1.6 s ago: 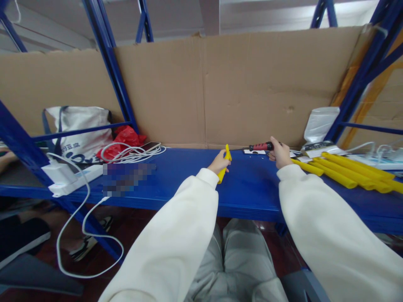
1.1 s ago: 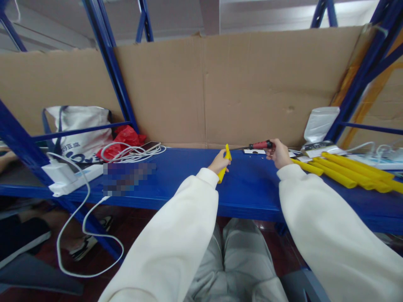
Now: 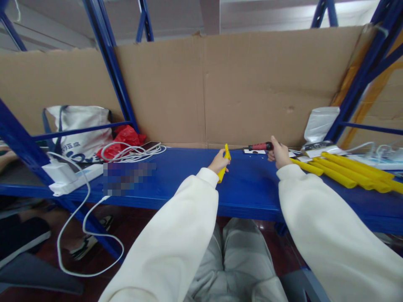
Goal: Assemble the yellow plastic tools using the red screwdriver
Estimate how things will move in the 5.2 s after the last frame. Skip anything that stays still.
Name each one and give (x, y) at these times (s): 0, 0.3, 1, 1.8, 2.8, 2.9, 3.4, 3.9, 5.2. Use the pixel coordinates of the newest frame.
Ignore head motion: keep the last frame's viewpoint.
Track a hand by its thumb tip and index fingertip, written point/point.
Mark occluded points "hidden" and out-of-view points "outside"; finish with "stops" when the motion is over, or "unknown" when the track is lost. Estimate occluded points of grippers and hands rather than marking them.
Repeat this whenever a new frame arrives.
red and black screwdriver: (258, 147) (257, 147) (258, 151) (237, 166) (242, 166) stops
yellow plastic scraper: (224, 166) (224, 166) (225, 165) (230, 164) (231, 165) (230, 164) (230, 164) (231, 165) (244, 160)
left hand: (229, 163)/(227, 150) (230, 163)/(227, 150) (230, 160)/(229, 148) (238, 162)/(239, 146) (239, 164)/(241, 147) (238, 163)/(239, 146) (237, 162)/(237, 146) (238, 163)/(238, 147) (252, 153)/(249, 144)
right hand: (267, 135)/(272, 143) (268, 136)/(270, 143) (268, 142)/(271, 145) (241, 169)/(245, 163) (240, 154)/(248, 154) (243, 153)/(249, 153) (267, 162)/(266, 162) (263, 159)/(263, 162) (271, 153)/(268, 155)

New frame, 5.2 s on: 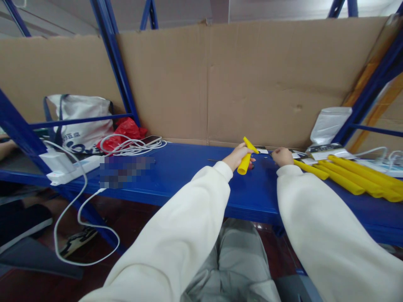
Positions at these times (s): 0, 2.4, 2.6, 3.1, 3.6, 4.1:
yellow plastic scraper: (246, 159) (223, 159) stops
thin metal blade: hidden (241, 151) (241, 150) (268, 154) (274, 162) (273, 160)
left hand: (254, 152)/(252, 143) (225, 161)/(241, 156) stops
right hand: (274, 153)/(271, 155) (245, 154)/(243, 157) (244, 154)/(244, 158) (270, 155)/(272, 159) (272, 161)/(275, 161) (270, 157)/(279, 162)

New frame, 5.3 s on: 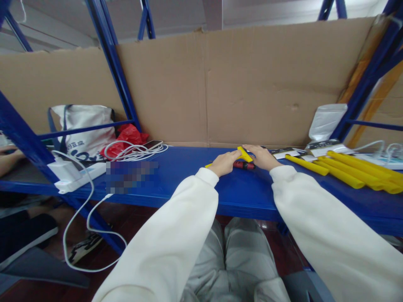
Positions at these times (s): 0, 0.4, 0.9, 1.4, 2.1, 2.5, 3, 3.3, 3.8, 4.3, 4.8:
yellow plastic scraper: (227, 160) (228, 160) (228, 161) (227, 159) (227, 159) (227, 159) (227, 159) (227, 157) (236, 154) (253, 150) (255, 152)
small yellow clamp plate: (246, 154) (247, 156) (250, 155) (251, 158) stops
left hand: (231, 162)/(244, 154) (232, 162)/(247, 158) (231, 162)/(246, 158) (229, 161)/(243, 156) (229, 160)/(242, 156) (229, 160)/(242, 155) (229, 160)/(242, 155) (228, 158)/(241, 150) (230, 160)/(243, 143) (245, 171)/(256, 156) (255, 172)/(261, 162)
right hand: (249, 155)/(238, 147) (246, 154)/(237, 148) (247, 154)/(239, 150) (252, 157)/(251, 154) (256, 161)/(246, 161) (257, 162)/(246, 159) (257, 161)/(247, 158) (248, 146)/(243, 144) (247, 143)/(245, 142) (265, 134)/(264, 132) (261, 135)/(261, 132)

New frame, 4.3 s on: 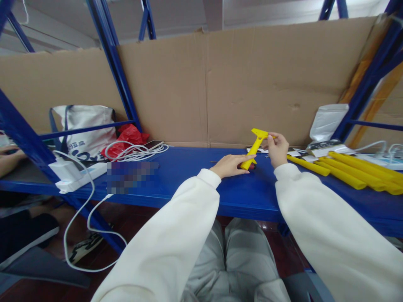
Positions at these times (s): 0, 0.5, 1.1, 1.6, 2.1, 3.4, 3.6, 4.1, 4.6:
yellow plastic scraper: (253, 150) (256, 153) (239, 153) stops
yellow scraper with card label: (309, 165) (309, 165) (309, 165) (309, 165) (309, 165) (309, 165) (309, 166) (302, 157) (266, 153)
left hand: (246, 171)/(256, 157) (255, 172)/(262, 163) (248, 156)/(248, 151) (245, 158)/(246, 154) (243, 157)/(243, 155) (240, 155)/(243, 149) (238, 157)/(243, 154) (236, 155)/(240, 150) (240, 149)/(237, 140)
right hand: (266, 135)/(265, 132) (261, 135)/(261, 132) (261, 139)/(262, 138) (261, 142)/(262, 140) (257, 145)/(257, 145) (284, 155)/(290, 153) (288, 155)/(291, 154) (288, 153)/(289, 149) (252, 146)/(252, 143)

